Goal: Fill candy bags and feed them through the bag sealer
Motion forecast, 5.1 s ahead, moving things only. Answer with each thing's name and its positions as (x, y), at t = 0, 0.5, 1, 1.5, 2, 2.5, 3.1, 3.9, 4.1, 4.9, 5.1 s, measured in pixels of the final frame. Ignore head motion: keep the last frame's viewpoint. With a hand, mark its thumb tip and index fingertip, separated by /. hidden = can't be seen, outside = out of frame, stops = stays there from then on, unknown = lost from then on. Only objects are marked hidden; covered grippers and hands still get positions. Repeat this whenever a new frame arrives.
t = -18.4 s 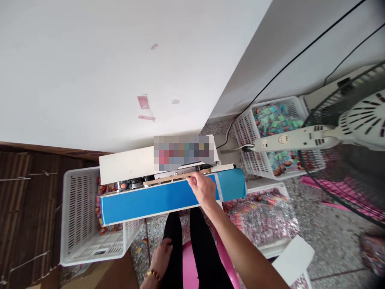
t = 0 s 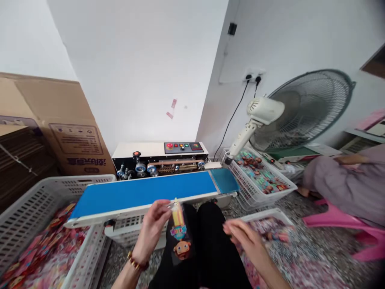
clear candy bag with cartoon face: (179, 233) (206, 236) (210, 243) (207, 244) (205, 241) (205, 248) (202, 249) (198, 252) (195, 252) (174, 276) (167, 282)
left hand: (172, 212)/(170, 205) (207, 214)/(204, 212) (217, 219)/(212, 218) (215, 220)/(209, 222) (209, 219)/(204, 217) (203, 219)/(197, 220) (200, 221)/(196, 222) (192, 228)/(190, 232) (185, 227)/(185, 229) (168, 238)/(169, 247) (161, 245)/(159, 243)
right hand: (228, 223)/(224, 227) (207, 214)/(207, 215) (215, 206)/(212, 210) (218, 208)/(218, 213) (213, 210)/(208, 213) (202, 216)/(202, 222) (200, 216)/(200, 226) (191, 222)/(196, 235) (190, 223)/(187, 229) (170, 236)/(170, 242) (163, 240)/(162, 244)

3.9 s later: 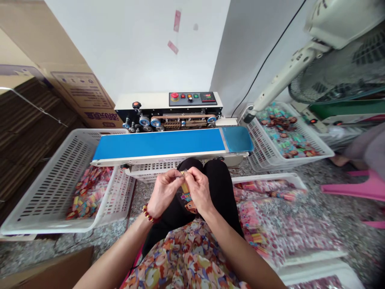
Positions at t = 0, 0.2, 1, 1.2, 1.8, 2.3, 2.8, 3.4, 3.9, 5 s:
clear candy bag with cartoon face: (188, 196) (185, 195) (165, 208) (158, 210) (133, 237) (105, 270) (102, 287) (109, 279) (124, 274) (134, 258)
left hand: (185, 177)/(183, 180) (178, 175)/(179, 177) (161, 182)/(163, 188) (154, 186)/(154, 184) (131, 207)/(132, 205) (101, 236)/(104, 232) (95, 251)/(97, 247) (60, 260)/(79, 244) (101, 238)/(109, 229) (102, 229)/(115, 223)
right hand: (186, 172)/(189, 183) (184, 173)/(181, 177) (163, 181)/(164, 185) (157, 182)/(157, 185) (133, 201)/(135, 202) (104, 228)/(107, 228) (98, 238)/(100, 233) (83, 254)/(94, 242) (105, 248)/(105, 247) (116, 234)/(118, 241)

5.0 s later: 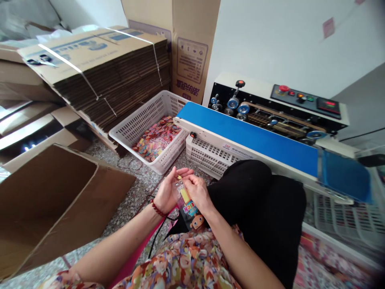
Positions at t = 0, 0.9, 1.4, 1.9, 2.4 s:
clear candy bag with cartoon face: (190, 207) (192, 194) (197, 201) stops
left hand: (176, 168)/(188, 170) (184, 173)/(184, 172) (193, 179)/(190, 178) stops
right hand: (184, 178)/(181, 185) (192, 173)/(192, 175) (197, 170)/(199, 181) (196, 173)/(194, 180) (197, 171)/(199, 181)

